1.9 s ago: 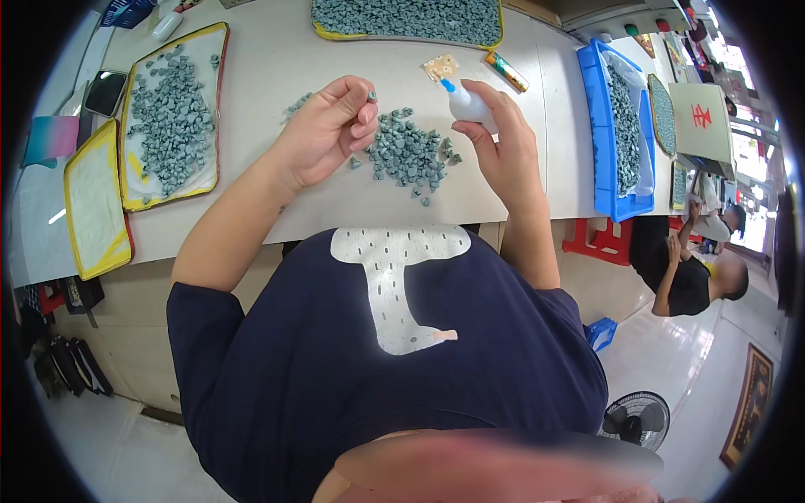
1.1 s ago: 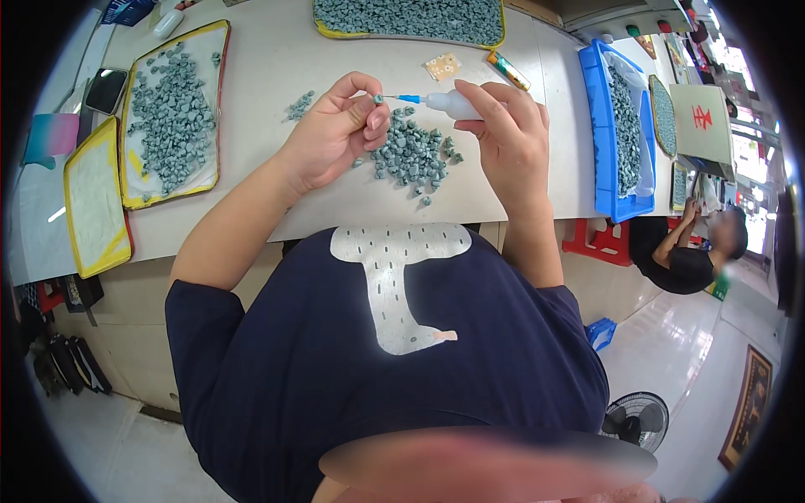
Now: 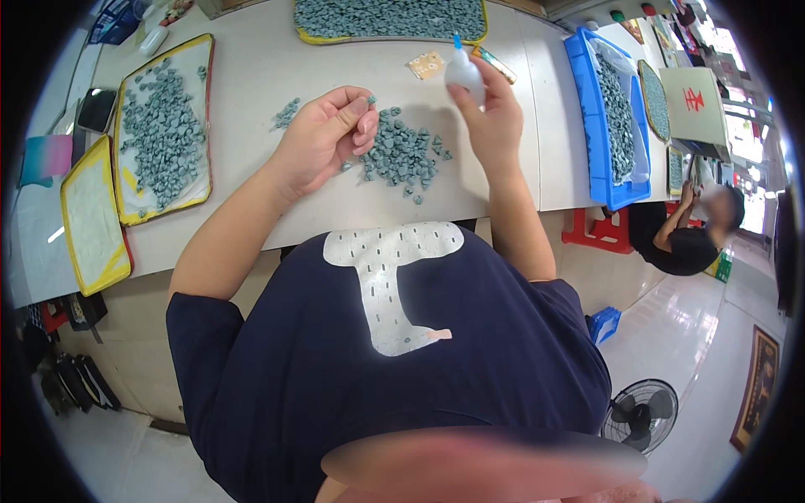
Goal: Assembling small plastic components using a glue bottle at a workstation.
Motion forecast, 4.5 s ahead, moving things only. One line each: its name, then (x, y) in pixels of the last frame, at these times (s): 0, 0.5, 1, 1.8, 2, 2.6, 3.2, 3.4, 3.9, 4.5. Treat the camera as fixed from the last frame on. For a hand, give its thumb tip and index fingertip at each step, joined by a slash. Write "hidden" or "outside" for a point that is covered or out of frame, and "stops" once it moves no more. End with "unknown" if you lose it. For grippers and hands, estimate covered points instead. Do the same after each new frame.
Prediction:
white glue bottle with blue nozzle: (463, 75) (435, 89) stops
small gray-green plastic base: (371, 101) (388, 112) (383, 121) (365, 123) (367, 119) (370, 122) (367, 126) (369, 126) (361, 123) (369, 123)
small gray-green plastic cap: hidden hidden hidden (384, 125) (390, 119) (378, 120) (371, 126) (373, 126) (365, 122) (374, 121)
left hand: (363, 100)/(373, 105) (376, 112)/(385, 115) (372, 121)/(378, 120) (353, 123)/(360, 120) (352, 121)/(360, 119) (352, 123)/(361, 123) (353, 133)/(358, 131) (357, 135)/(359, 129) (350, 134)/(346, 131) (357, 134)/(356, 129)
right hand: (450, 88)/(467, 59) (487, 105)/(498, 90) (504, 111)/(508, 105) (391, 129)/(384, 115) (392, 131)/(388, 112) (389, 128)/(393, 118) (382, 133)/(385, 133) (381, 135)/(384, 133) (372, 129)/(370, 119) (379, 128)/(380, 116)

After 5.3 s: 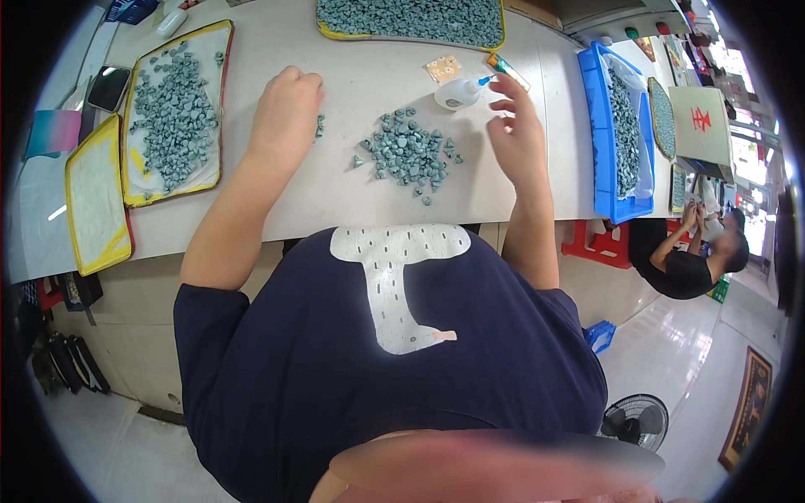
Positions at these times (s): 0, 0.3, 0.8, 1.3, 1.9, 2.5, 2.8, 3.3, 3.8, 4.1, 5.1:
white glue bottle with blue nozzle: (458, 93) (462, 88) (462, 108) (449, 108) (478, 95) (454, 98) stops
small gray-green plastic base: hidden hidden (379, 97) (374, 100) (379, 96) (396, 103) (398, 110) (402, 112) (405, 122) (407, 123) (327, 48)
small gray-green plastic cap: hidden hidden hidden hidden hidden hidden hidden (529, 121) (500, 107) (465, 109) (419, 97)
left hand: (319, 92)/(318, 88) (334, 87)/(331, 88) (371, 94)/(383, 98) (365, 94)/(378, 98) (369, 93)/(380, 98) (382, 105)/(393, 101) (387, 111)/(398, 106) (388, 112)/(400, 109) (391, 121)/(401, 117) (392, 121)/(402, 117) (314, 58)/(325, 53)
right hand: (488, 101)/(500, 77) (454, 105)/(463, 85) (456, 121)/(468, 90) (459, 118)/(456, 89) (463, 108)/(475, 81) (489, 108)/(502, 87) (529, 135)/(538, 128) (535, 115)/(537, 107) (499, 115)/(497, 95) (469, 119)/(465, 103) (449, 117)/(452, 103)

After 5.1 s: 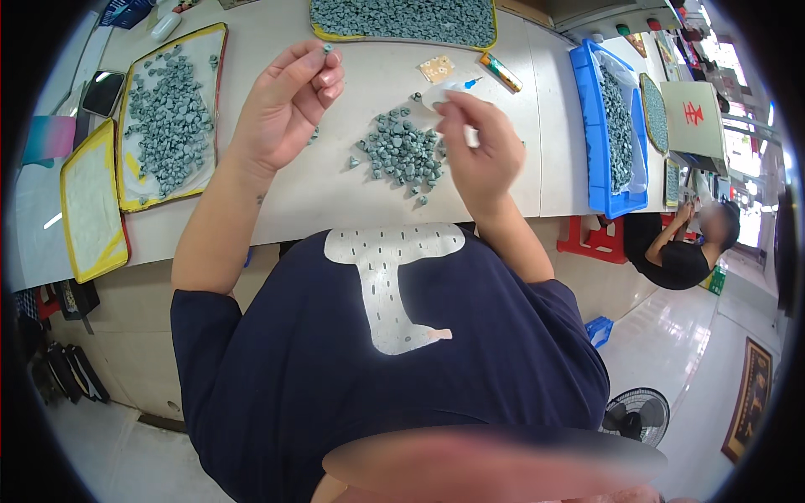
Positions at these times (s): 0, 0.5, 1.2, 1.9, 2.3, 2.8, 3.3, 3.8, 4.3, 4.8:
white glue bottle with blue nozzle: (441, 97) (445, 93) (434, 73) stops
small gray-green plastic base: (327, 48) (349, 64) (358, 81) (380, 111) (381, 113) (383, 114) (375, 119) (387, 117) hidden hidden
small gray-green plastic cap: (416, 97) (416, 97) (406, 101) (391, 108) (391, 109) (387, 111) (378, 117) (390, 116) hidden hidden
left hand: (314, 57)/(325, 52) (332, 69)/(342, 63) (341, 86)/(351, 81) (364, 112)/(375, 107) unknown
right hand: (446, 115)/(449, 101) (438, 103)/(455, 90) (415, 104)/(404, 91) (396, 118)/(398, 96) (400, 120)/(397, 110) (401, 119)/(397, 107) (388, 120)/(387, 115) (395, 126)/(396, 109) (429, 117)/(430, 94) (435, 89)/(449, 68)

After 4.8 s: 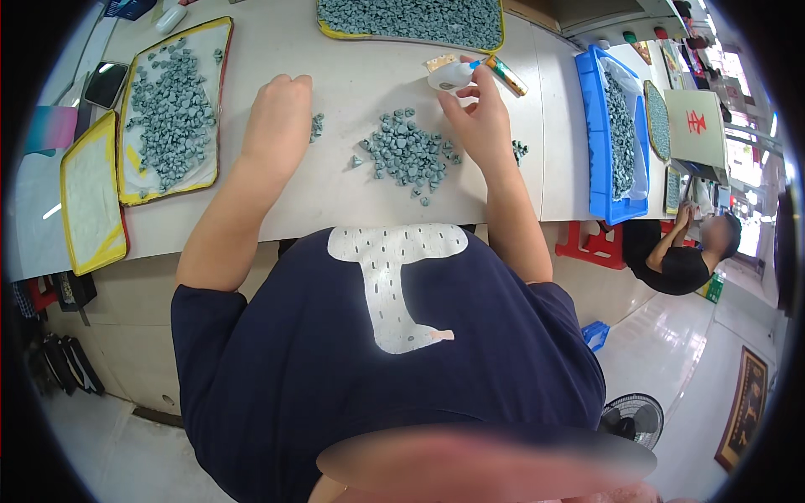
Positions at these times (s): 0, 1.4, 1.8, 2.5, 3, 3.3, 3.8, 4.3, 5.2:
white glue bottle with blue nozzle: (452, 77) (443, 108) (450, 105) (436, 89) stops
small gray-green plastic base: hidden hidden (366, 107) (392, 109) (387, 107) (385, 107) (384, 108) (374, 105) (369, 107)
small gray-green plastic cap: hidden hidden hidden hidden hidden (491, 124) (404, 104) (380, 102) (375, 104)
right hand: (448, 90)/(463, 69) (450, 116)/(441, 90) (455, 113)/(450, 85) (460, 107)/(474, 79) (509, 145)/(506, 131) (498, 134)/(496, 121) (413, 112)/(414, 102) (392, 112)/(389, 102) (379, 116)/(386, 104)

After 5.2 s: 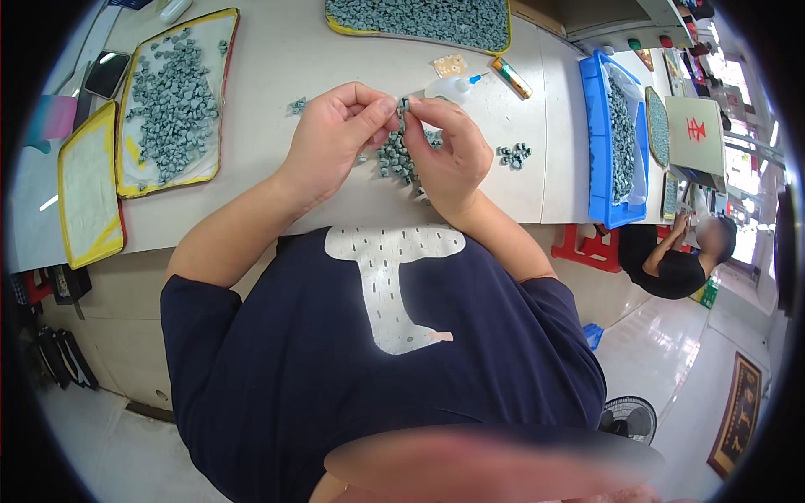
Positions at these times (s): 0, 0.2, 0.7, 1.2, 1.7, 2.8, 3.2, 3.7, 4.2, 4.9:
white glue bottle with blue nozzle: (449, 89) (449, 89) (449, 89) (449, 89) (449, 89) (461, 95) (480, 104) (469, 107) (464, 109) (477, 95)
small gray-green plastic base: (400, 107) (407, 110) (410, 107) (417, 113) (409, 113) hidden hidden hidden hidden hidden
small gray-green plastic cap: (406, 104) (414, 109) (415, 107) (422, 114) (414, 113) hidden hidden hidden hidden hidden
left hand: (386, 104)/(390, 109) (393, 108)/(396, 113) (401, 113)/(400, 109) (407, 110)/(416, 127) (400, 109)/(407, 133) (343, 118)/(338, 113) (392, 105)/(398, 104) (383, 98)/(391, 94) (380, 104)/(389, 96) (397, 101)/(406, 99)
right hand: (407, 116)/(420, 105) (415, 118)/(430, 107) (420, 116)/(432, 102) (432, 119)/(432, 100) (419, 123)/(416, 103) (452, 106)/(465, 88) (460, 112)/(484, 85) (468, 120)/(479, 92) (468, 120)/(474, 96) (468, 103)/(493, 71)

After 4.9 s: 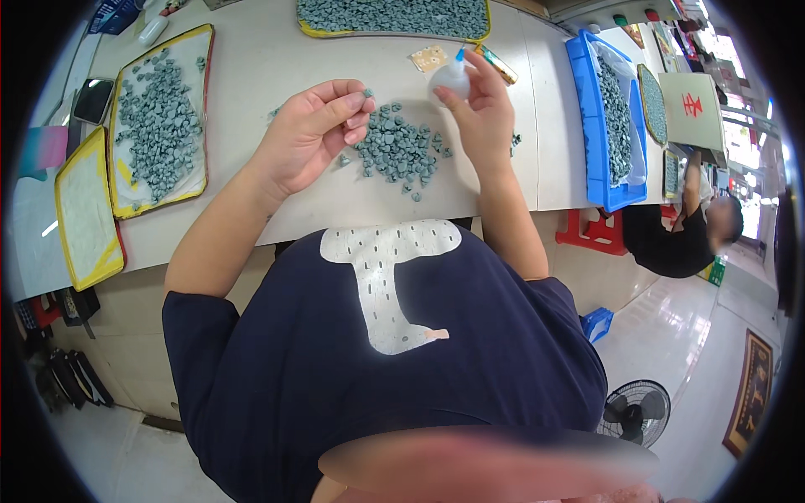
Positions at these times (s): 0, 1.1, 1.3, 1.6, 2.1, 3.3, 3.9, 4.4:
small gray-green plastic base: (367, 93) (384, 114) (389, 121) (389, 120) (383, 117) (382, 119) hidden hidden
small gray-green plastic cap: hidden (500, 113) (453, 133) (413, 114) (398, 111) (387, 118) hidden hidden
left hand: (354, 97)/(365, 94) (370, 119)/(374, 111) (377, 128)/(379, 117) (378, 125)/(379, 115) (369, 125)/(374, 112) (365, 130)/(372, 118) (336, 111)/(343, 101) (299, 127)/(298, 124)
right hand: (439, 90)/(463, 54) (499, 123)/(500, 108) (452, 134)/(453, 114) (411, 130)/(406, 108) (403, 122)/(393, 101) (392, 128)/(386, 107) (488, 90)/(489, 65) (436, 95)/(444, 58)

